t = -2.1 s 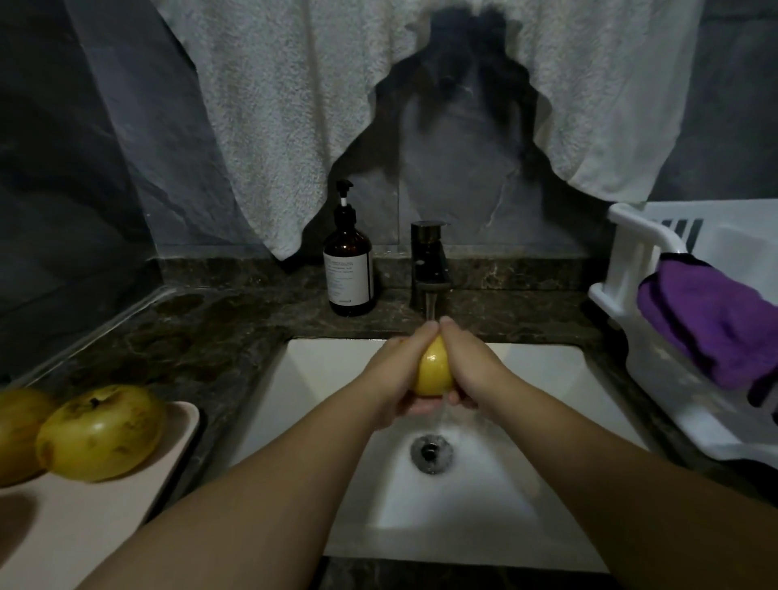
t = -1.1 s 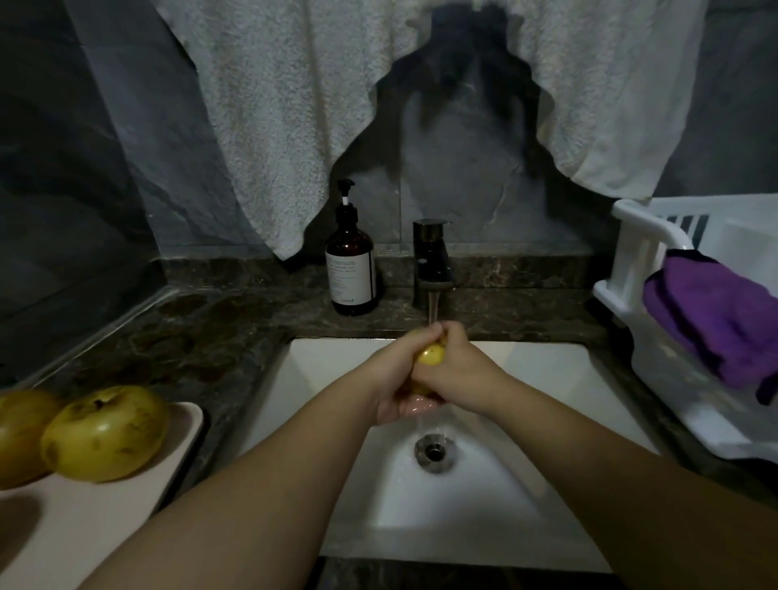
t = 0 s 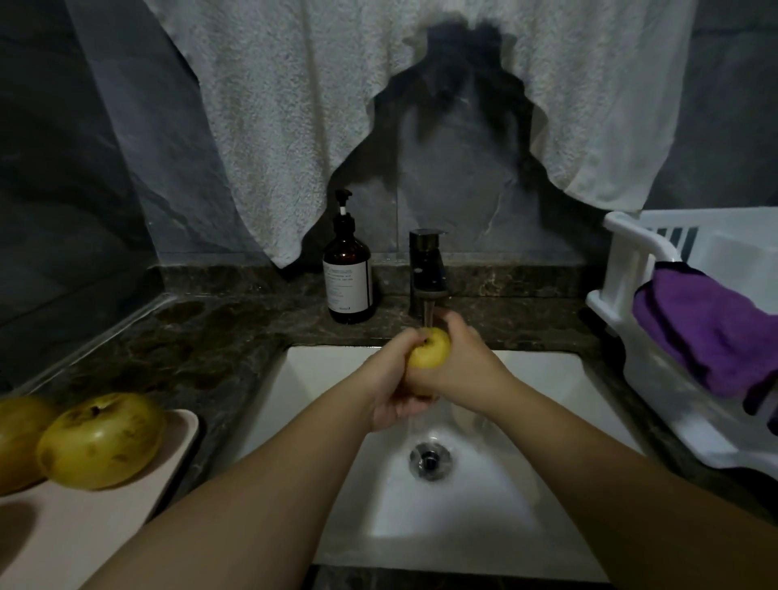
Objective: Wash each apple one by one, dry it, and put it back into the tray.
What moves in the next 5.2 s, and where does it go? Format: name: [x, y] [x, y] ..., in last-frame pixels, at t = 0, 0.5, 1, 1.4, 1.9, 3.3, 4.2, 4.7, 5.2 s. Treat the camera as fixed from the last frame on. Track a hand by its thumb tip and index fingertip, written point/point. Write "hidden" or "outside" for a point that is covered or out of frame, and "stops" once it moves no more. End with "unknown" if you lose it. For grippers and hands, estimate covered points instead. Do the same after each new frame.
yellow apple: [429, 356] [427, 360] [428, 358] [424, 364] [430, 373] [424, 368] [425, 363] [433, 367] [435, 368]
left hand: [430, 335]/[438, 361] [420, 322]/[430, 357] [408, 316]/[421, 337] [399, 321]/[422, 329] [423, 327]/[432, 328] [415, 327]/[420, 342] [416, 322]/[414, 343] [425, 319]/[428, 338] [415, 323]/[427, 346]
right hand: [401, 373]/[431, 310] [399, 378]/[427, 315] [416, 341]/[424, 322] [416, 347]/[420, 325] [431, 332]/[426, 335] [410, 362]/[428, 346] [427, 318]/[423, 343] [433, 326]/[430, 342] [431, 333]/[432, 330]

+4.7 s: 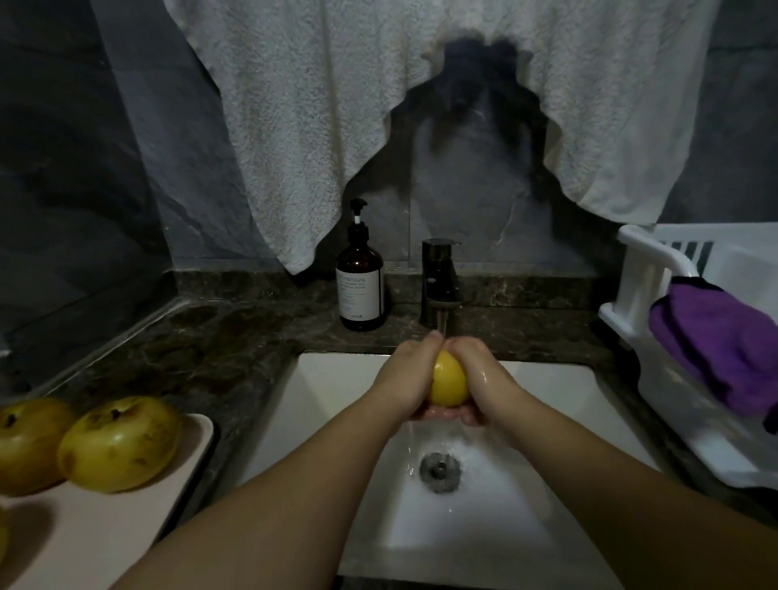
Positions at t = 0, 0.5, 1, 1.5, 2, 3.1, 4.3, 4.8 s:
yellow apple: [445, 377] [447, 378] [438, 379] [433, 376] [426, 372] [393, 358] [492, 370] [492, 367]
left hand: [438, 328]/[439, 348] [428, 332]/[438, 356] [431, 333]/[437, 357] [432, 332]/[428, 353] [428, 334]/[418, 355] [381, 314]/[379, 339] [458, 318]/[458, 341] [453, 321]/[454, 338]
right hand: [446, 336]/[441, 352] [444, 343]/[444, 340] [437, 332]/[435, 342] [431, 329]/[428, 344] [433, 328]/[427, 342] [428, 313]/[417, 337] [492, 336]/[495, 345] [491, 335]/[495, 341]

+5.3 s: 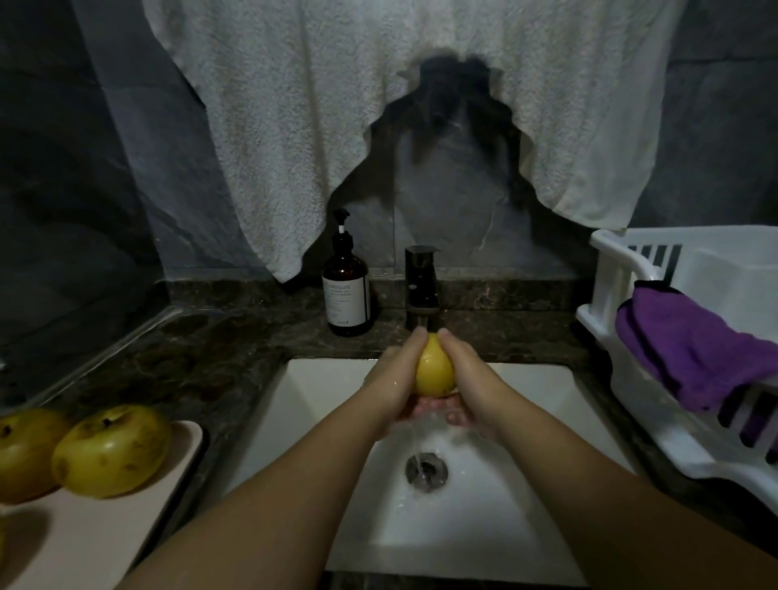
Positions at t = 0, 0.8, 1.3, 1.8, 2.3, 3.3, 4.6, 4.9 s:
yellow apple: [434, 365] [421, 371] [421, 369] [424, 371] [436, 362] [391, 364] [407, 363] [397, 377]
left hand: [429, 328]/[424, 354] [414, 331]/[419, 356] [417, 332]/[417, 352] [415, 332]/[418, 350] [416, 334]/[426, 354] [416, 368]/[377, 331] [431, 382]/[397, 330] [420, 394]/[387, 340]
right hand: [440, 331]/[435, 345] [416, 339]/[416, 337] [431, 329]/[423, 343] [425, 331]/[418, 349] [414, 338]/[445, 326] [454, 340]/[430, 349] [464, 267]/[441, 275] [443, 326]/[423, 336]

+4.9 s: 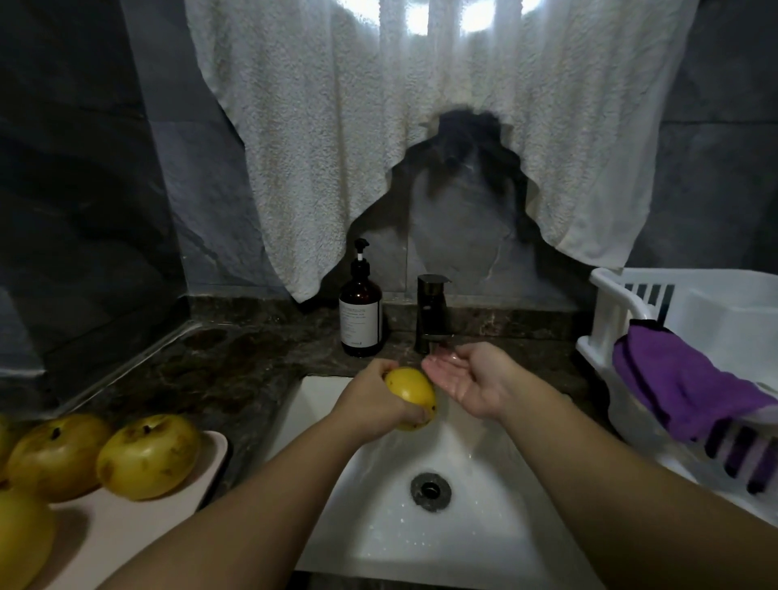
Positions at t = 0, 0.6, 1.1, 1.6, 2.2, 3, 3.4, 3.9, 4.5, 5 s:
yellow apple: [407, 398] [416, 385] [419, 384] [425, 393] [434, 428] [515, 360] [475, 370] [458, 381] [461, 408] [474, 411]
purple cloth with black trim: [678, 381] [678, 381] [678, 381] [678, 381] [678, 381] [630, 285] [539, 363] [486, 383] [468, 386] [482, 382]
left hand: [429, 415]/[398, 363] [436, 402]/[405, 353] [439, 400]/[408, 353] [448, 413]/[412, 357] [453, 469]/[441, 378] [552, 402]/[504, 304] [498, 372]/[464, 335] [471, 362]/[460, 354] [475, 378]/[493, 391] [485, 390]/[497, 400]
right hand: [451, 352]/[433, 360] [481, 314]/[461, 311] [457, 292]/[451, 282] [470, 341]/[465, 339] [555, 449]/[526, 439] [669, 222]/[666, 237] [511, 288]/[504, 314] [489, 343]/[467, 336] [472, 357]/[455, 355] [491, 346]/[469, 352]

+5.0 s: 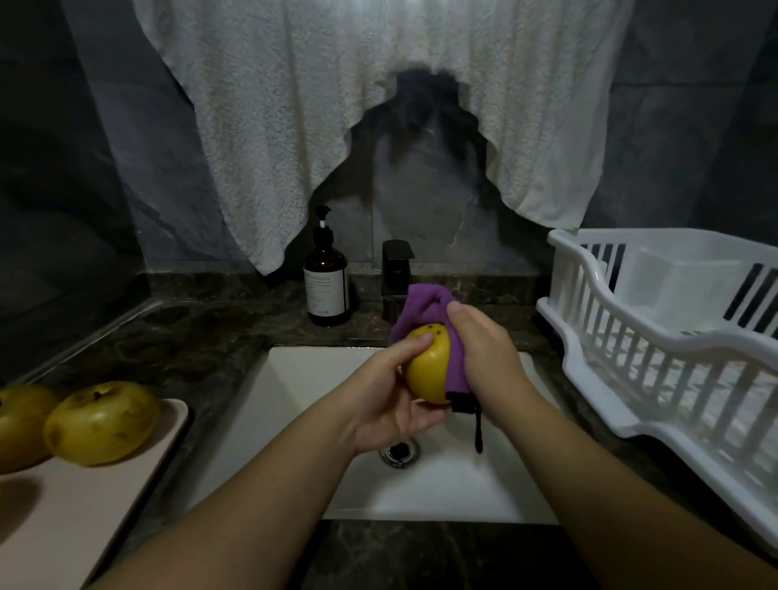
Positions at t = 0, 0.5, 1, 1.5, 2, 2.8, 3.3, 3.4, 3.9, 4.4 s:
yellow apple: [433, 364] [430, 374] [433, 374] [431, 367] [421, 360] [428, 360] [432, 346] [418, 346] [432, 342] [424, 358]
left hand: [441, 341]/[456, 354] [441, 345]/[455, 360] [441, 335]/[459, 363] [440, 342]/[451, 346] [443, 333]/[456, 345] [430, 331]/[448, 339] [435, 317]/[441, 323] [432, 316]/[425, 319] [444, 324]/[429, 297] [444, 331]/[435, 322]
right hand: [448, 299]/[426, 306] [438, 309]/[421, 324] [440, 308]/[420, 323] [443, 307]/[422, 318] [435, 314]/[414, 317] [452, 300]/[428, 309] [455, 296]/[431, 297] [449, 302]/[425, 301] [459, 302]/[435, 305] [448, 306]/[428, 313]

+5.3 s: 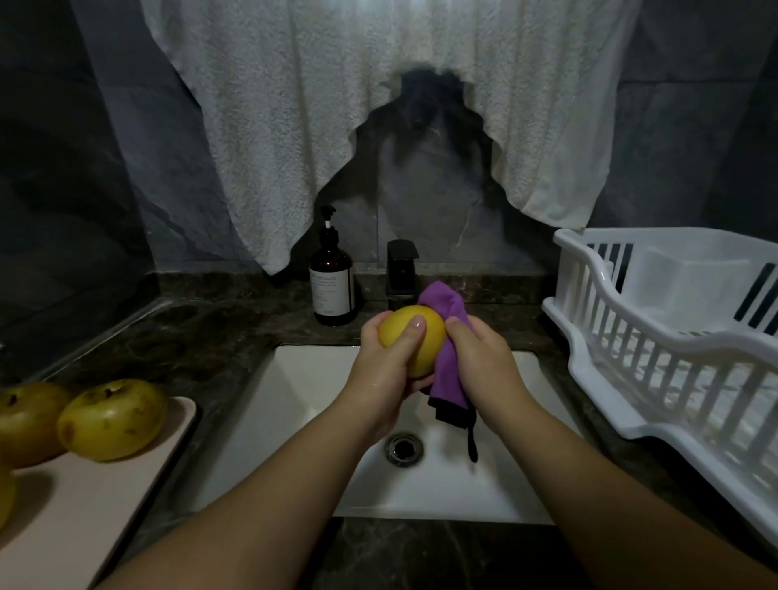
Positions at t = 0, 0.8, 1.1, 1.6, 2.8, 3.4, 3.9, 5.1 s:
yellow apple: [411, 342] [432, 357] [440, 369] [437, 360] [440, 351] [445, 337] [540, 286] [570, 351]
purple cloth with black trim: [447, 352] [445, 328] [447, 340] [446, 330] [458, 346] [471, 320] [578, 253] [599, 295]
left hand: [419, 315]/[398, 306] [422, 321]/[460, 337] [448, 329]/[459, 351] [439, 321]/[458, 344] [437, 336]/[421, 327] [475, 345]/[443, 306] [589, 285]/[531, 243] [603, 364]/[575, 291]
right hand: [447, 314]/[431, 324] [444, 311]/[429, 308] [453, 313]/[434, 325] [451, 308]/[429, 312] [464, 310]/[446, 312] [461, 290]/[449, 297] [600, 220]/[582, 218] [620, 292]/[630, 288]

